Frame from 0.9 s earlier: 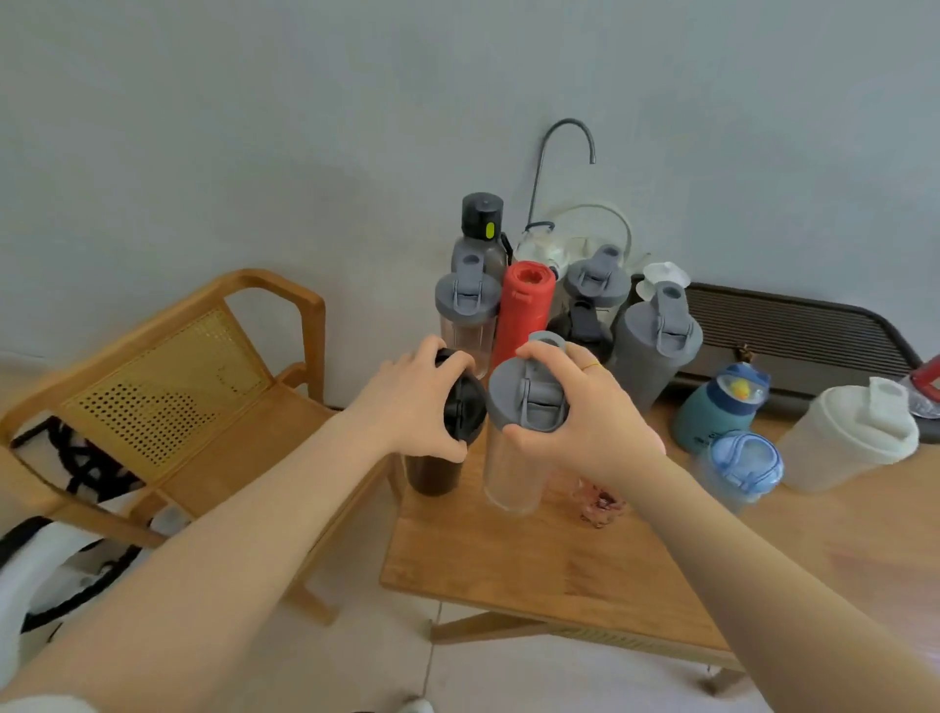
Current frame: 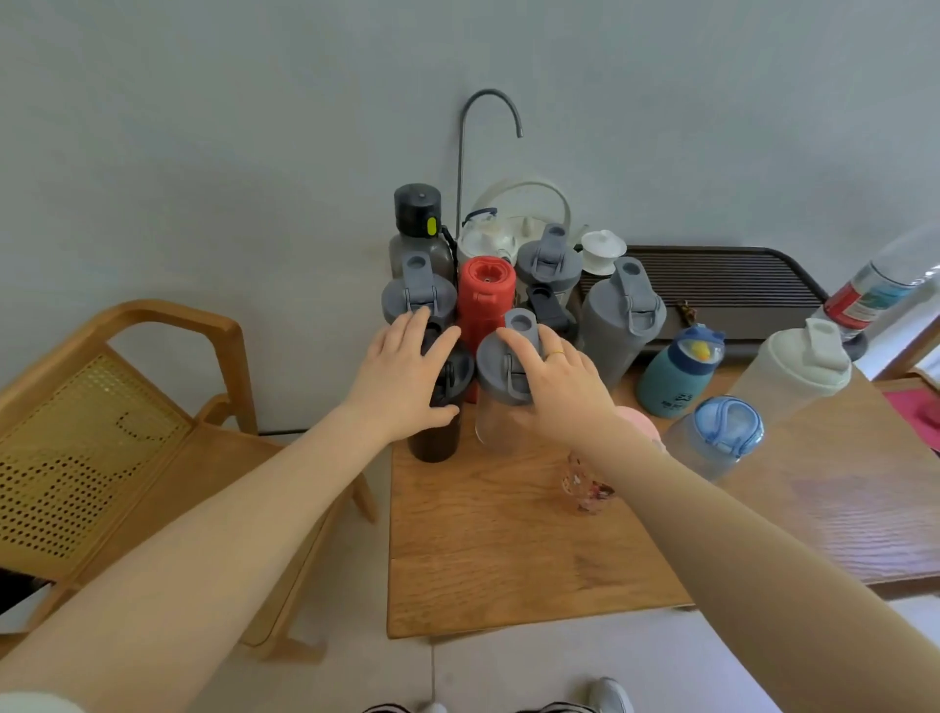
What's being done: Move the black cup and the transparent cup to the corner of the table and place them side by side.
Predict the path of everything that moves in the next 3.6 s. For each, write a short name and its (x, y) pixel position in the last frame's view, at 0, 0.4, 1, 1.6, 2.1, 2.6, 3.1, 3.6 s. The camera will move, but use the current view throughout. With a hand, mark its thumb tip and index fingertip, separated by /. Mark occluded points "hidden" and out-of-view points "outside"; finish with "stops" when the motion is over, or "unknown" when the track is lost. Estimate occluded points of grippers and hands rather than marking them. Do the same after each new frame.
small clear cup with pink lid: (605, 468) (615, 458) (594, 409) (586, 395) stops
clear bottle with blue lid: (712, 438) (700, 450) (668, 417) (726, 402) stops
white shaker cup: (790, 375) (790, 375) (790, 375) (790, 375) (789, 390) (743, 416) (732, 405) (744, 402)
left hand: (459, 403)/(455, 315) (611, 475)/(628, 408) (584, 443)/(596, 376) (715, 427)/(708, 361) (699, 374)/(714, 331) (728, 325)/(741, 293) (665, 453)/(676, 385) (555, 429)/(531, 342)
right hand: (508, 408)/(502, 320) (675, 431)/(684, 373) (633, 404)/(637, 350) (783, 353)/(822, 296) (787, 409)/(789, 331) (742, 436)/(730, 354) (719, 424)/(730, 331) (626, 452)/(610, 385)

